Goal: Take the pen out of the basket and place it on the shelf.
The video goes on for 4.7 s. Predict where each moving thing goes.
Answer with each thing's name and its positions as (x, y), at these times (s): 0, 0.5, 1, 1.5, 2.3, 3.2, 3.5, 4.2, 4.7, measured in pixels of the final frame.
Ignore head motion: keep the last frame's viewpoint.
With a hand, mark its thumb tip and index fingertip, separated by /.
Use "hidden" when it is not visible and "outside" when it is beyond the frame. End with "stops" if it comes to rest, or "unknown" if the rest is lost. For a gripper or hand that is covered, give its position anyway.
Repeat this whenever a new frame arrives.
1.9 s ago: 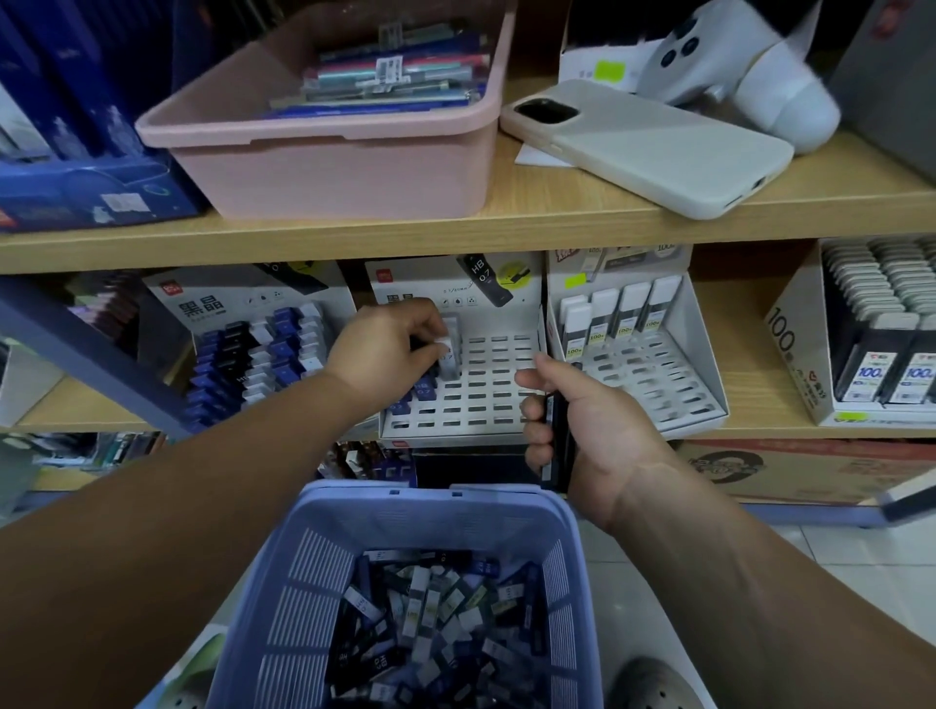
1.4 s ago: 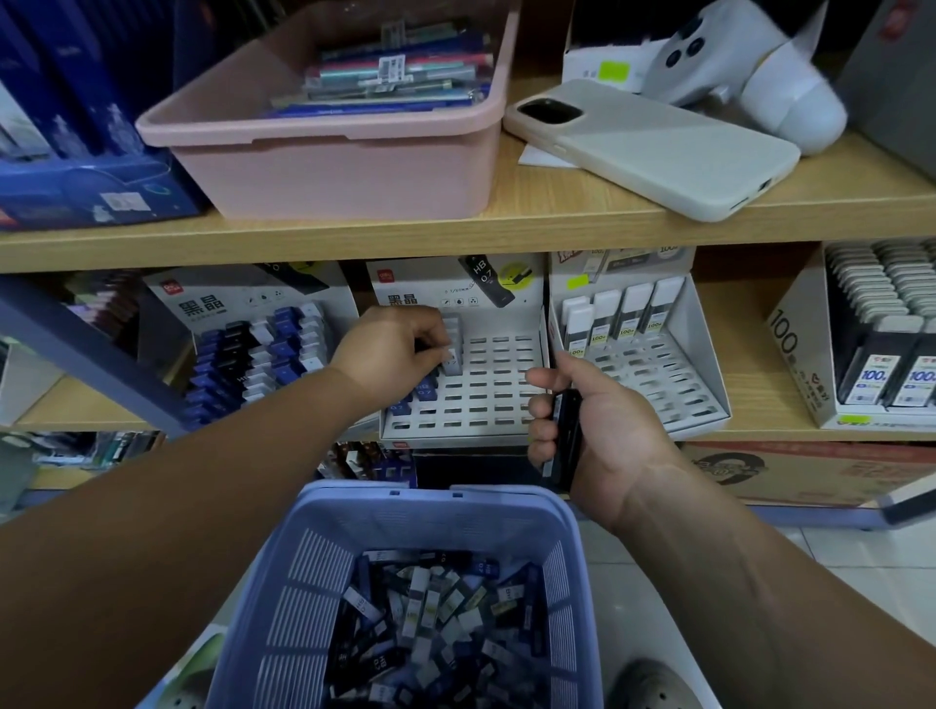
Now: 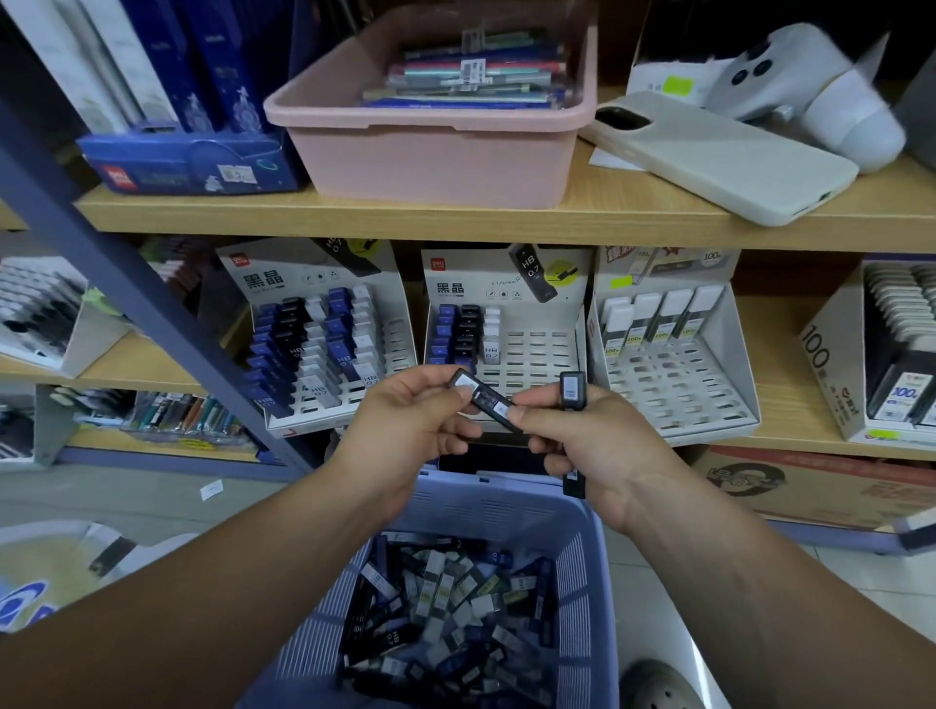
black pencil lead case: (487, 399) (394, 403) (412, 437) (417, 439) (412, 441) (449, 402) (487, 354) (466, 369) hidden
blue pencil lead case: hidden hidden (466, 368) (452, 376) (440, 391) stops
black pencil lead case: (573, 431) (530, 359) (502, 353) (499, 351) (485, 367) (532, 359) (554, 328) (499, 355) (471, 367)
left hand: (467, 394)/(470, 376) (384, 374)/(404, 371) (402, 411)/(417, 397) (404, 416)/(420, 402) (402, 418)/(416, 403) (474, 404)/(478, 379) (411, 377)/(413, 358) (421, 374)/(431, 381) (438, 384)/(458, 407)
right hand: (506, 419)/(514, 406) (483, 367)/(484, 358) (464, 367)/(469, 358) (451, 365)/(451, 346) (446, 372)/(440, 367) (468, 386)/(478, 386) (507, 338)/(510, 332) (470, 361)/(461, 353) (469, 288)/(420, 321)

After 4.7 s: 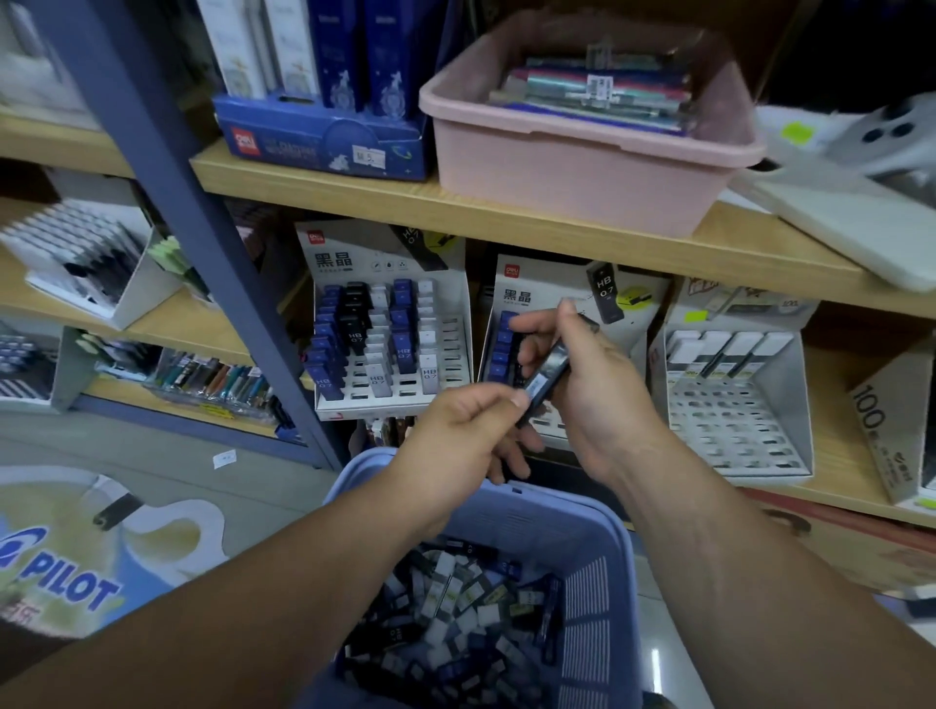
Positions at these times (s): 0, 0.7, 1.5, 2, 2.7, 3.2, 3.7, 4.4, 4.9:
blue plastic basket: (475, 592) (475, 592) (475, 592) (475, 592) (465, 626) (469, 621) (470, 619) (475, 612) (478, 609)
black pencil lead case: (543, 380) (396, 419) (363, 324) (364, 340) (360, 355) stops
left hand: (517, 394)/(534, 419) (336, 446)/(345, 418) (304, 350)/(310, 315) (316, 348)/(322, 321) (302, 550)/(315, 544) (298, 556)/(298, 588) (299, 557)/(292, 594) (298, 555)/(295, 592) (299, 553)/(299, 589)
right hand: (562, 303)/(510, 329) (409, 392)/(404, 413) (355, 312)/(348, 301) (357, 326)/(354, 322) (475, 588)/(491, 606) (466, 597)/(505, 584) (487, 583)/(507, 589) (427, 558)/(478, 588) (421, 561)/(475, 592)

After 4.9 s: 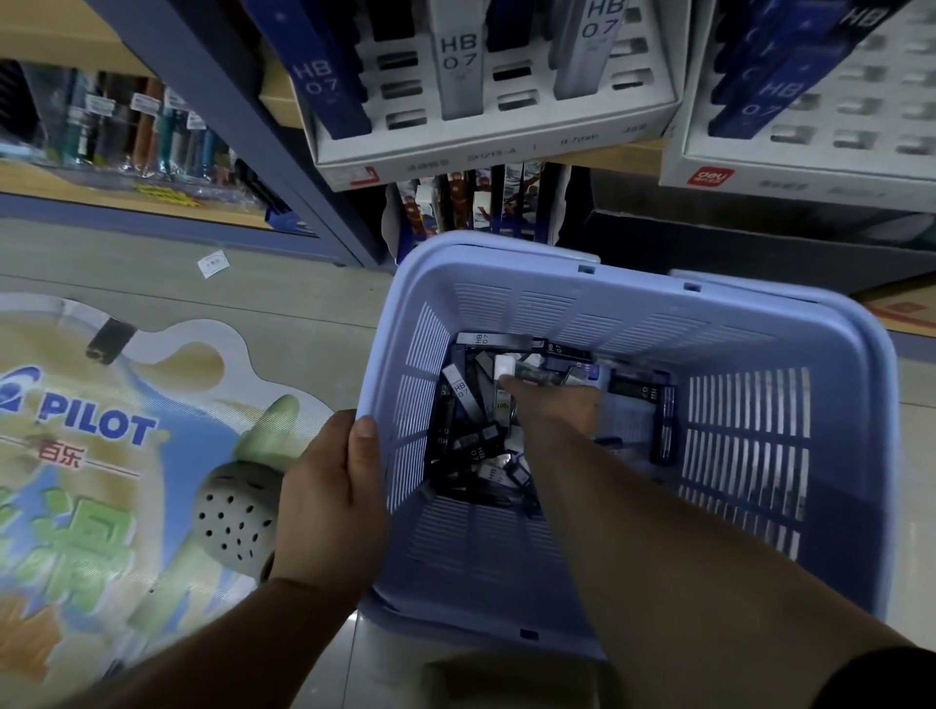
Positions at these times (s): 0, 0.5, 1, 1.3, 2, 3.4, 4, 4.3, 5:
blue plastic basket: (614, 446) (616, 446) (620, 444) (619, 444) (620, 445) (620, 442) (626, 442) (615, 447) (562, 421)
bunch of pencil lead cases: (532, 371) (527, 375) (521, 372) (529, 375) (501, 380) (472, 373) (474, 386) (514, 403) (742, 514)
left hand: (361, 421)/(373, 461) (362, 422)/(372, 466) (362, 421)/(369, 466) (361, 421)/(371, 464) (362, 421)/(374, 463) (362, 420)/(372, 462) (364, 420)/(378, 455) (361, 417)/(371, 457) (735, 579)/(684, 503)
right hand: (501, 371)/(566, 395) (486, 383)/(549, 391) (485, 386)/(539, 396) (492, 399)/(516, 402) (462, 390)/(498, 403) (433, 377)/(451, 373) (435, 373)/(456, 362) (469, 403)/(479, 384) (634, 492)/(617, 455)

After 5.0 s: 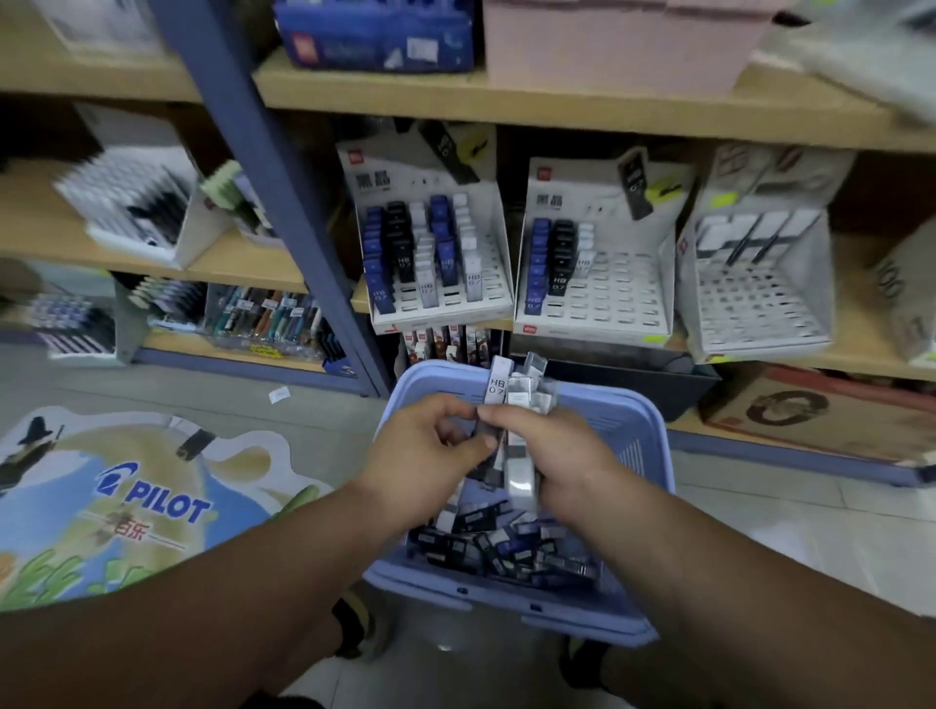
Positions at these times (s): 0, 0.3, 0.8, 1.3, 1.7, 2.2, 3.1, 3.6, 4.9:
bunch of pencil lead cases: (519, 431) (577, 424) (608, 391) (590, 320) (559, 322) (570, 340) (622, 340) (615, 333) (600, 342)
white HB pencil lead case: (496, 389) (544, 368) (558, 338) (548, 273) (508, 307) (470, 324) (476, 194) (483, 207) (483, 214)
blue HB pencil lead case: hidden hidden (565, 376) (562, 290) (529, 299) (538, 310) (587, 313) (580, 314) (572, 310)
black HB pencil lead case: hidden hidden (560, 437) (546, 344) (523, 359) (527, 364) (580, 367) (575, 361) (557, 366)
left hand: (498, 430)/(487, 413) (538, 440)/(527, 418) (552, 403)/(555, 389) (535, 319)/(546, 289) (509, 341)/(523, 261) (475, 295)/(476, 279) (465, 186)/(463, 186) (476, 186)/(476, 184) (574, 309)/(562, 314)
right hand: (474, 415)/(476, 414) (521, 408)/(521, 397) (554, 387)/(544, 363) (550, 298)/(548, 294) (520, 317)/(510, 301) (522, 308)/(535, 312) (579, 316)/(584, 315) (567, 326)/(596, 318) (552, 321)/(550, 329)

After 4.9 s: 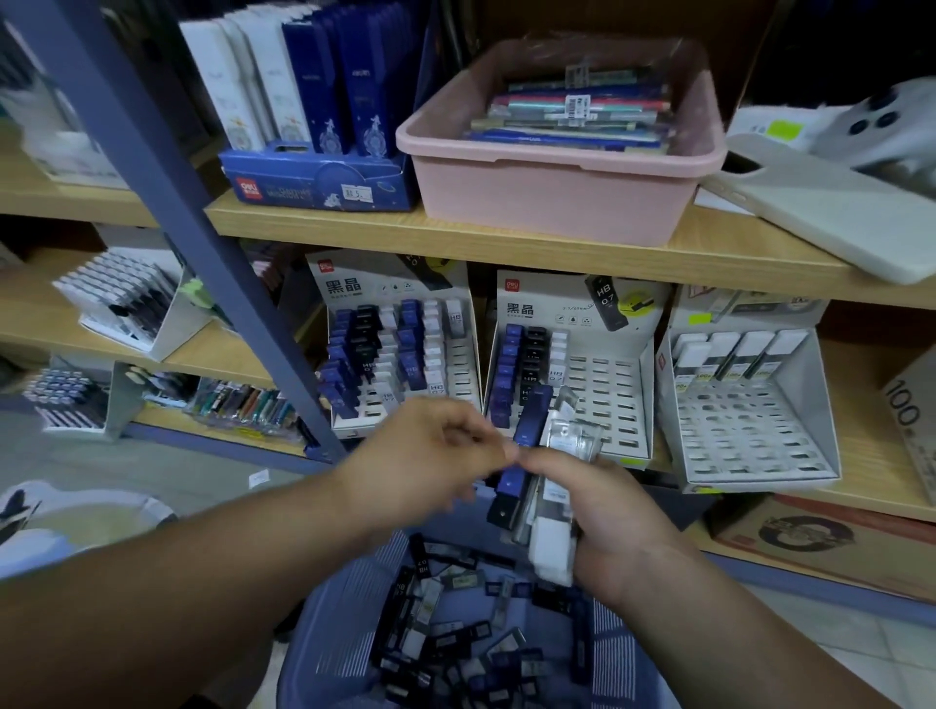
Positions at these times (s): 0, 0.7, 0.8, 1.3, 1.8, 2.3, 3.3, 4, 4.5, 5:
bunch of pencil lead cases: (553, 482) (561, 488) (555, 483) (546, 483) (556, 482) (554, 461) (491, 449) (517, 457) (511, 458) (506, 454)
blue HB pencil lead case: (524, 441) (481, 399) (441, 376) (399, 365) (412, 375) stops
black HB pencil lead case: (503, 509) (524, 467) (519, 464) (510, 468) (519, 469) (522, 434) (297, 335) (363, 370) (365, 370) hidden
left hand: (519, 449)/(508, 451) (444, 416)/(444, 404) (414, 387)/(402, 374) (384, 336)/(391, 328) (396, 354)/(406, 344) (461, 386)/(448, 411) (279, 316)/(268, 297) (342, 345)/(349, 338) (346, 345)/(354, 338) (417, 353)/(410, 367)
right hand: (496, 459)/(502, 460) (497, 465)/(522, 451) (492, 468)/(522, 446) (489, 469)/(498, 455) (499, 468)/(512, 455) (505, 431)/(514, 423) (444, 428)/(454, 407) (471, 438)/(476, 417) (466, 443)/(473, 417) (456, 434)/(463, 412)

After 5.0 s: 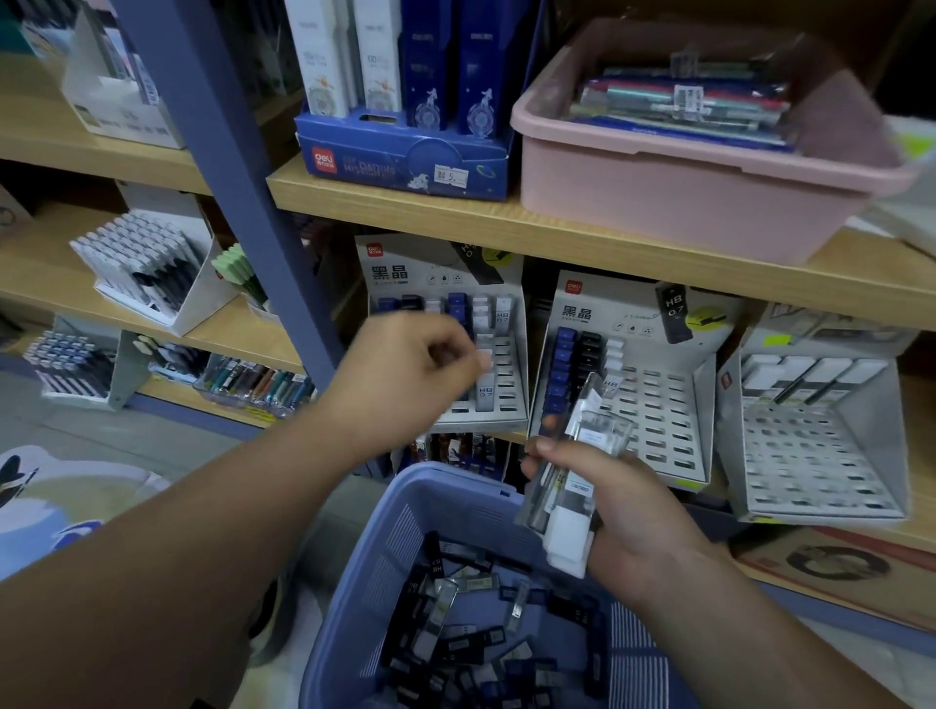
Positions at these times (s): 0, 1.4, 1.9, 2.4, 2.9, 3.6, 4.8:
bunch of pencil lead cases: (578, 475) (605, 465) (598, 479) (619, 496) (655, 506) (647, 494) (632, 593)
translucent grey pencil lead case: hidden (514, 446) (527, 420) (549, 419) (512, 310) (507, 320) (539, 346)
left hand: (484, 357)/(475, 371) (467, 442)/(503, 434) (499, 418)/(509, 378) (524, 377)/(535, 371) (494, 293)/(499, 291) (496, 301)/(497, 294) (559, 460)/(567, 469)
right hand: (526, 449)/(526, 424) (557, 435)/(561, 417) (547, 445)/(546, 440) (569, 468)/(566, 467) (602, 471)/(596, 467) (596, 462)/(591, 455) (565, 577)/(554, 545)

